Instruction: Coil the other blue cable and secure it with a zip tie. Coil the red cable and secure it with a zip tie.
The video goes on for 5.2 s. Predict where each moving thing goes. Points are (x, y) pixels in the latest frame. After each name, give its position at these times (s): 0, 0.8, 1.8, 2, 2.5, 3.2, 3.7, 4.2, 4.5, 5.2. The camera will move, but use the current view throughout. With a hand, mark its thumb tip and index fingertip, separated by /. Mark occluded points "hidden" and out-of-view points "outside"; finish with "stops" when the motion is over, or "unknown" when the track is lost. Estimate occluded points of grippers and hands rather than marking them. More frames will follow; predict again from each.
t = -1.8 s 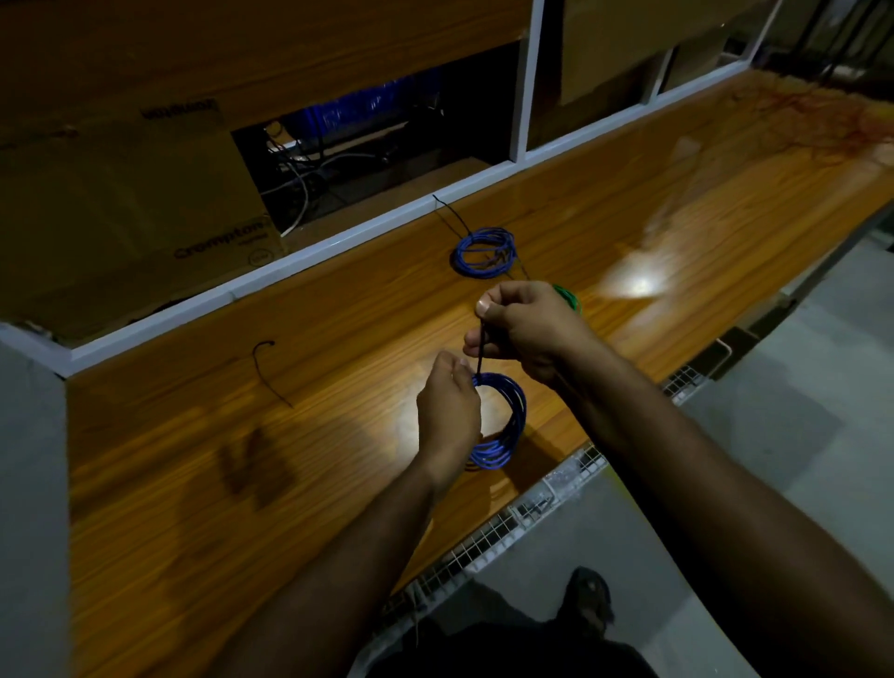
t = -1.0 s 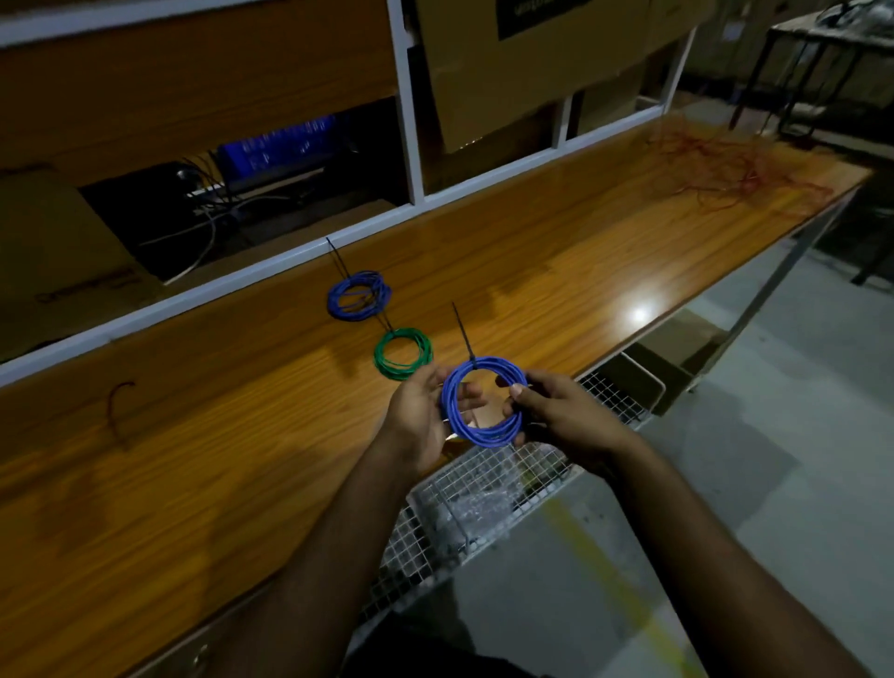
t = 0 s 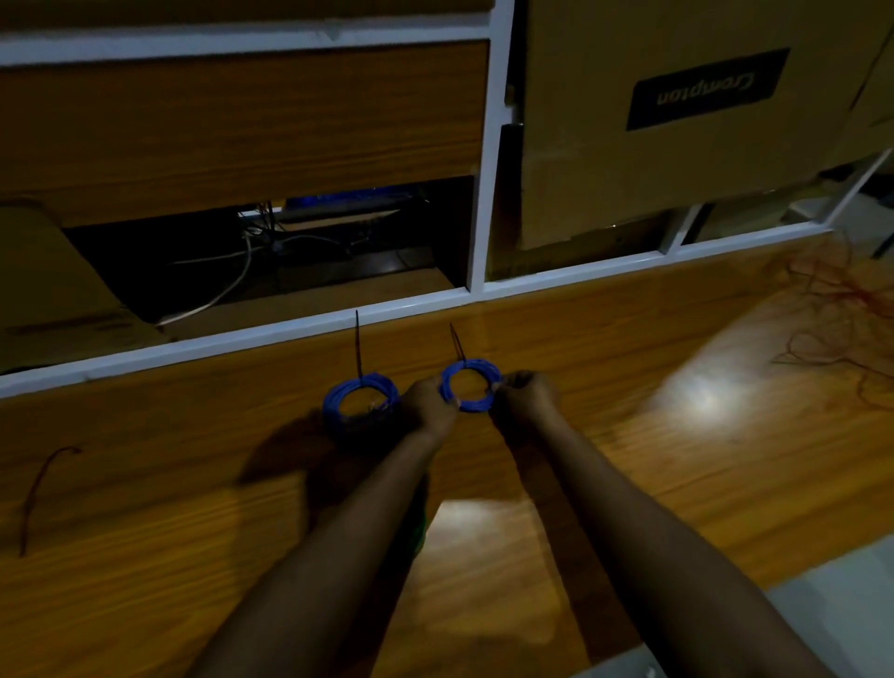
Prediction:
red cable: (845, 322) (845, 322) outside outside (835, 364) (834, 373) (884, 354) outside (878, 418) outside
left hand: (461, 401)/(451, 387) (672, 413)/(654, 368) (851, 396)/(866, 427) outside (719, 343)/(701, 342) (862, 400)/(883, 417) outside (801, 416)/(830, 433) (666, 374)/(706, 395) outside
right hand: (498, 387)/(502, 393) (721, 402)/(722, 378) (881, 481)/(885, 478) (888, 488)/(885, 481) outside outside outside (883, 423)/(889, 454) (812, 575)/(784, 541) outside

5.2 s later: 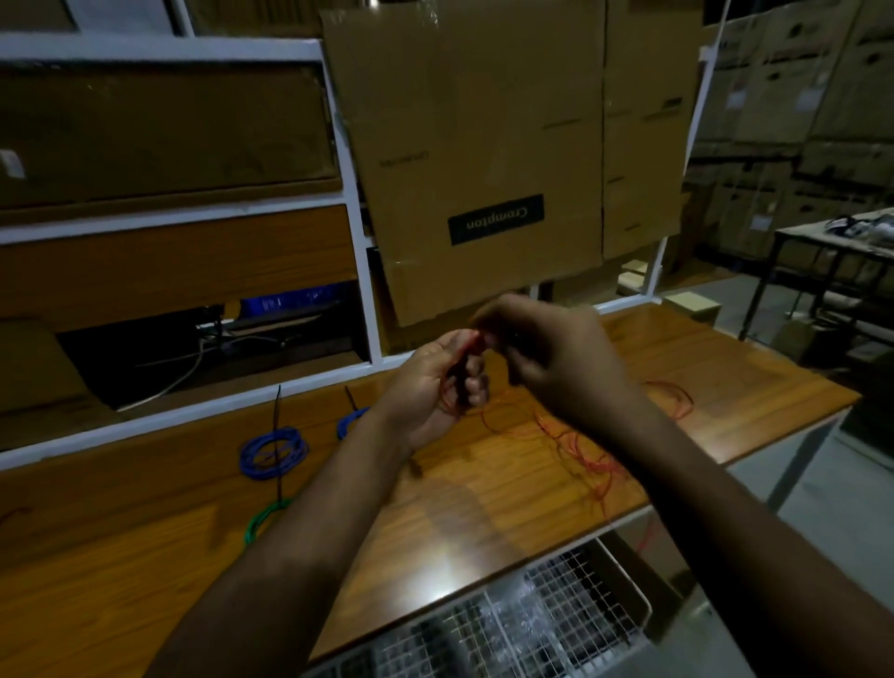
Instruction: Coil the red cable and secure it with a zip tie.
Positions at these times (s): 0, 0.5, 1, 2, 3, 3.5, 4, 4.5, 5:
red cable: (587, 440) (592, 444) (607, 441) (537, 306) (525, 304) (514, 290) (529, 299) (552, 321) (532, 325)
left hand: (471, 335)/(486, 343) (483, 311)/(498, 326) (496, 296)/(499, 333) (491, 255)/(512, 281) (475, 260)/(490, 286) (465, 250)/(481, 276) (502, 251)/(522, 278) (517, 263)/(535, 281) (502, 285)/(508, 301)
right hand: (495, 338)/(471, 318) (542, 283)/(531, 327) (598, 276)/(593, 329) (564, 302)/(527, 281) (588, 380)/(558, 371) (518, 425)/(517, 439) (545, 275)/(529, 254) (532, 268)/(524, 271) (544, 266)/(535, 271)

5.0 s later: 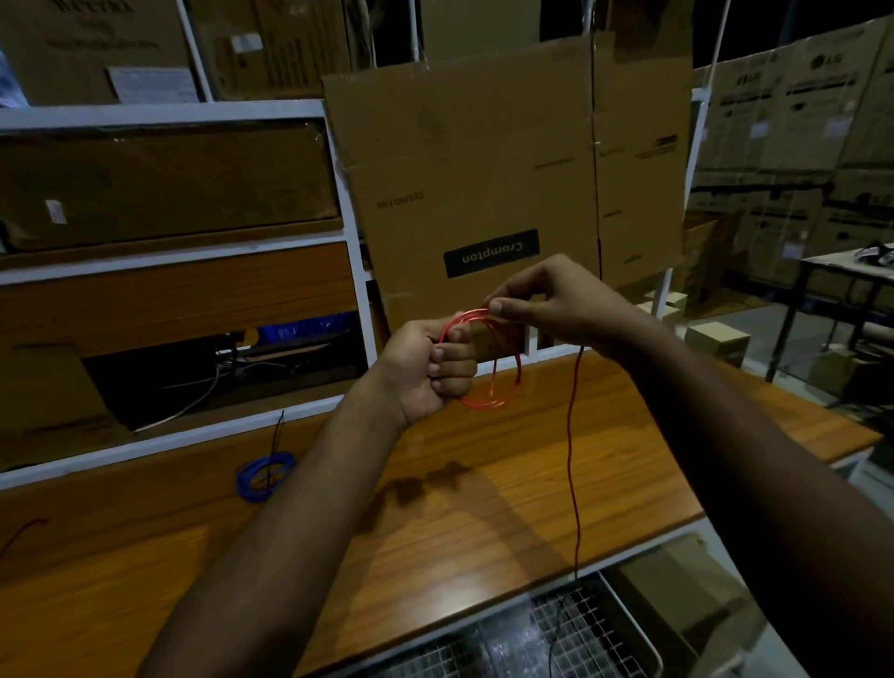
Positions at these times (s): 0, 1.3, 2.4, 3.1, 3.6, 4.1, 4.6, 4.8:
red cable: (483, 359) (454, 327) (434, 332) (458, 336) (479, 350) (431, 299) (452, 325) (461, 341)
left hand: (459, 321)/(456, 337) (418, 291)/(424, 311) (393, 290)/(385, 318) (421, 288)/(435, 322) (450, 294)/(455, 326) (380, 261)/(385, 285) (417, 285)/(426, 313) (435, 295)/(446, 322)
right hand: (493, 304)/(486, 309) (504, 420)/(508, 440) (564, 335)/(559, 356) (466, 432)/(421, 407) (480, 286)/(504, 279) (549, 429)/(534, 422) (447, 424)/(432, 427) (468, 341)/(437, 323)

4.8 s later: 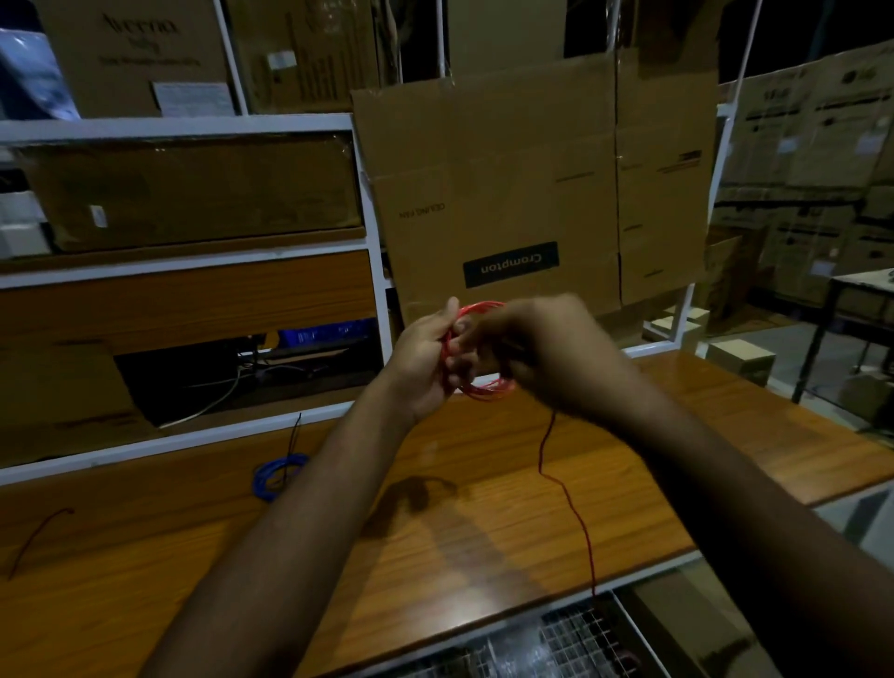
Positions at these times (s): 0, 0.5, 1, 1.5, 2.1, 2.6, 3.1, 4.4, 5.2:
red cable: (481, 350) (472, 339) (459, 316) (458, 309) (450, 284) (465, 306) (436, 306) (495, 342) (444, 311)
left hand: (455, 303)/(466, 331) (438, 292)/(438, 318) (423, 275)/(425, 298) (419, 271)/(423, 292) (403, 248)/(412, 272) (429, 266)/(441, 293) (397, 269)/(406, 293) (463, 287)/(474, 317) (401, 262)/(408, 288)
right hand: (487, 350)/(457, 332) (515, 312)/(527, 356) (537, 456)/(528, 461) (478, 470)/(494, 430) (513, 478)/(518, 471) (427, 400)/(432, 418) (622, 285)/(629, 275) (511, 278)/(512, 265) (546, 448)/(534, 435)

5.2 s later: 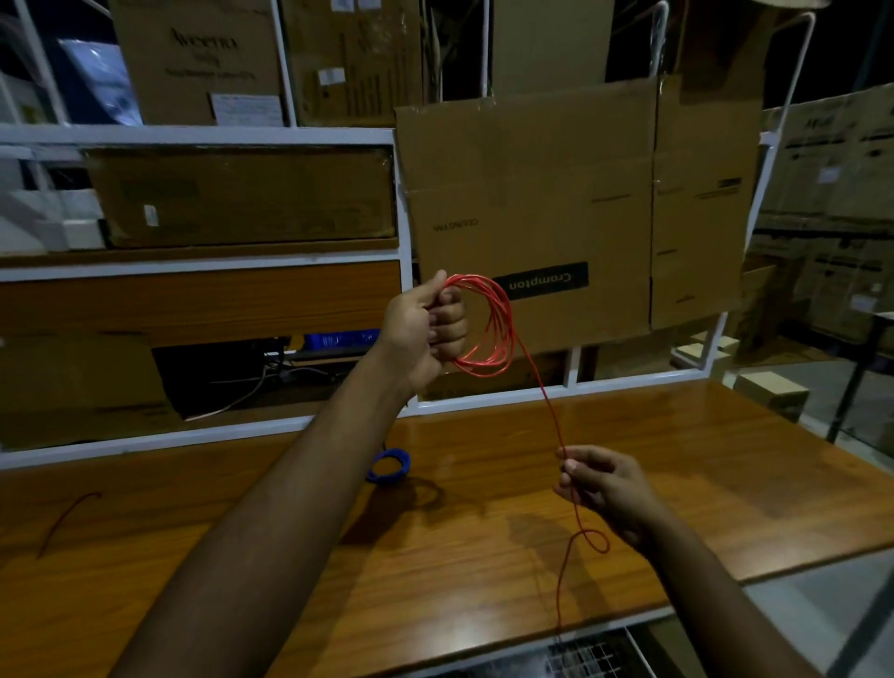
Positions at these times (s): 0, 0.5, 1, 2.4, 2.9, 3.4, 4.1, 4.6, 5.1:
red cable: (476, 326) (505, 344) (512, 367) (475, 401) (496, 434) (500, 462) (509, 488) (488, 421) (506, 421)
left hand: (439, 276)/(445, 302) (472, 300)/(473, 321) (487, 316)/(485, 343) (438, 365)/(440, 389) (468, 403)/(476, 429) (478, 407)/(479, 442) (490, 433)/(494, 465) (447, 384)/(451, 407) (469, 384)/(488, 415)
right hand: (571, 471)/(558, 457) (587, 346)/(573, 332) (590, 316)/(581, 314) (539, 551)/(535, 541) (500, 514)/(473, 501) (533, 424)/(536, 414) (566, 417)/(551, 412) (534, 526)/(526, 527) (500, 500)/(467, 484)

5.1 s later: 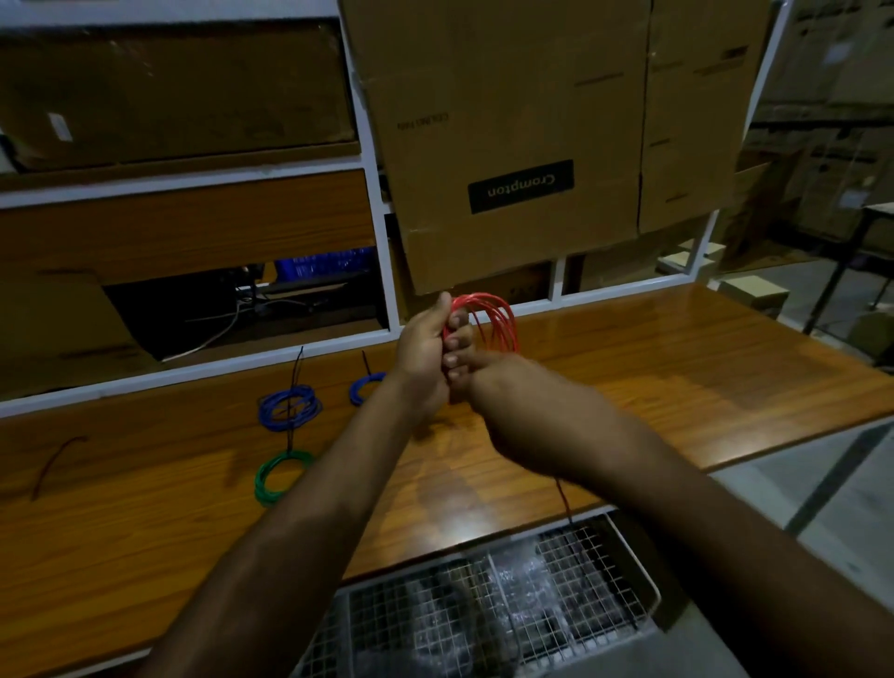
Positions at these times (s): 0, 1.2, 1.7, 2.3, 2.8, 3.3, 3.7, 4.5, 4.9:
red cable: (483, 328) (473, 322) (503, 355) (447, 301) (478, 315) (479, 330) (454, 296) (503, 352) (471, 360)
left hand: (443, 294)/(464, 325) (427, 280)/(438, 308) (462, 299)/(473, 332) (390, 253)/(395, 285) (437, 266)/(453, 301) (443, 271)/(444, 307) (409, 242)/(411, 277) (470, 288)/(489, 303) (460, 290)/(455, 330)
right hand: (479, 408)/(444, 395) (501, 467)/(496, 467) (483, 279)/(479, 273) (558, 417)/(543, 407) (482, 395)/(437, 379) (503, 280)/(515, 314) (553, 371)/(538, 359) (459, 287)/(445, 274) (545, 306)/(529, 302)

